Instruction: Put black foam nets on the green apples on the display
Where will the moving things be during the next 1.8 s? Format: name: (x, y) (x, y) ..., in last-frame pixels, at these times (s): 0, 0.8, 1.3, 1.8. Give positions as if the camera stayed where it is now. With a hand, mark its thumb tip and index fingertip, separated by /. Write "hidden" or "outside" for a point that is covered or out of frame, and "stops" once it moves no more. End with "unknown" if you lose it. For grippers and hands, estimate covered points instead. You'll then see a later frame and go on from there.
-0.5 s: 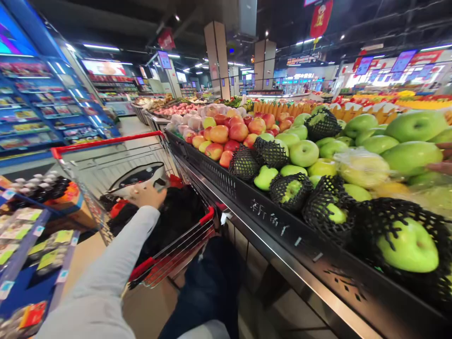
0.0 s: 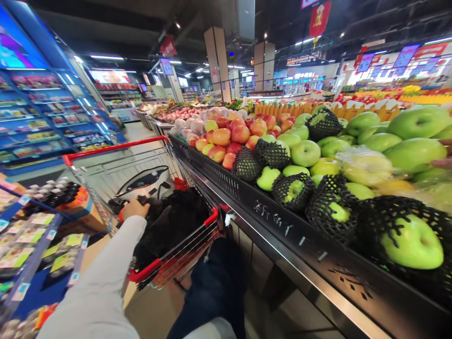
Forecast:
bunch of black foam nets: (147, 204) (355, 124) (351, 120) (360, 106)
left hand: (158, 199)/(141, 205) (393, 159)/(362, 133) (380, 148)/(368, 146) (383, 121)/(391, 125)

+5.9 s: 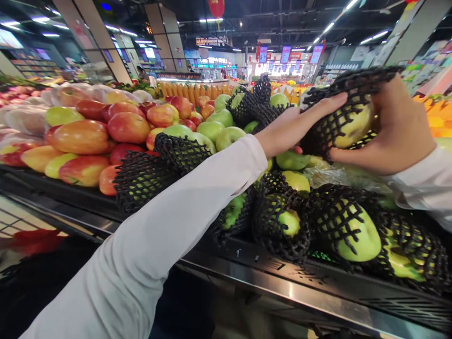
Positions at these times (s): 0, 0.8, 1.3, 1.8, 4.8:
plastic-wrapped yellow-green apple: (350, 122) (356, 109) (350, 109) (329, 98) (306, 140)
black foam net: (343, 108) (366, 96) (360, 94) (330, 93) (306, 140)
green apple: (292, 158) (292, 158) (292, 158) (292, 158) (295, 89)
right hand: (318, 155)/(342, 76) (333, 133)/(387, 34) (336, 144)/(395, 34) (320, 149)/(357, 53) (353, 115)/(411, 80)

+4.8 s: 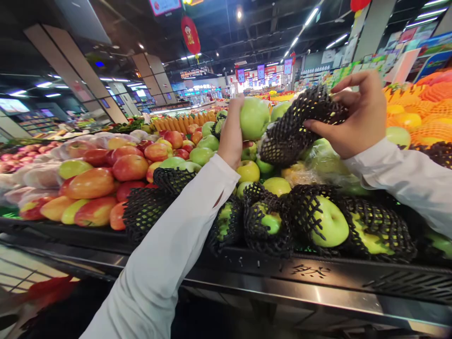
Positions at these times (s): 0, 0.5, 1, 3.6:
green apple: (254, 118) (262, 120) (249, 103) (293, 137)
black foam net: (311, 113) (306, 113) (302, 157) (298, 151)
left hand: (242, 83)/(257, 110) (279, 97)/(274, 109) (260, 88)/(255, 94) (301, 115)/(283, 146)
right hand: (307, 126)/(338, 96) (303, 128)/(321, 94) (305, 141)/(292, 131) (289, 161)/(282, 113)

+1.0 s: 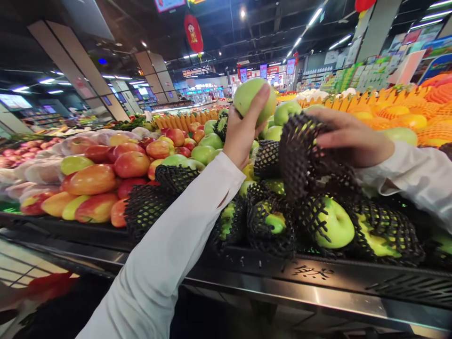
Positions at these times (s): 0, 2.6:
green apple: (254, 100) (298, 135)
left hand: (265, 84)/(260, 92) (308, 112)/(288, 144)
right hand: (311, 139)/(298, 129) (294, 160)/(288, 110)

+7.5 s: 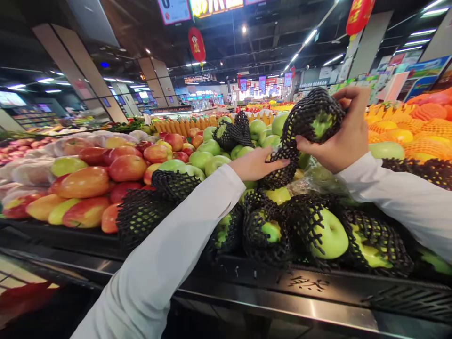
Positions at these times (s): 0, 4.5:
green apple: (319, 121) (296, 141)
black foam net: (314, 118) (294, 142)
right hand: (295, 139)/(322, 98) (298, 148)/(298, 143)

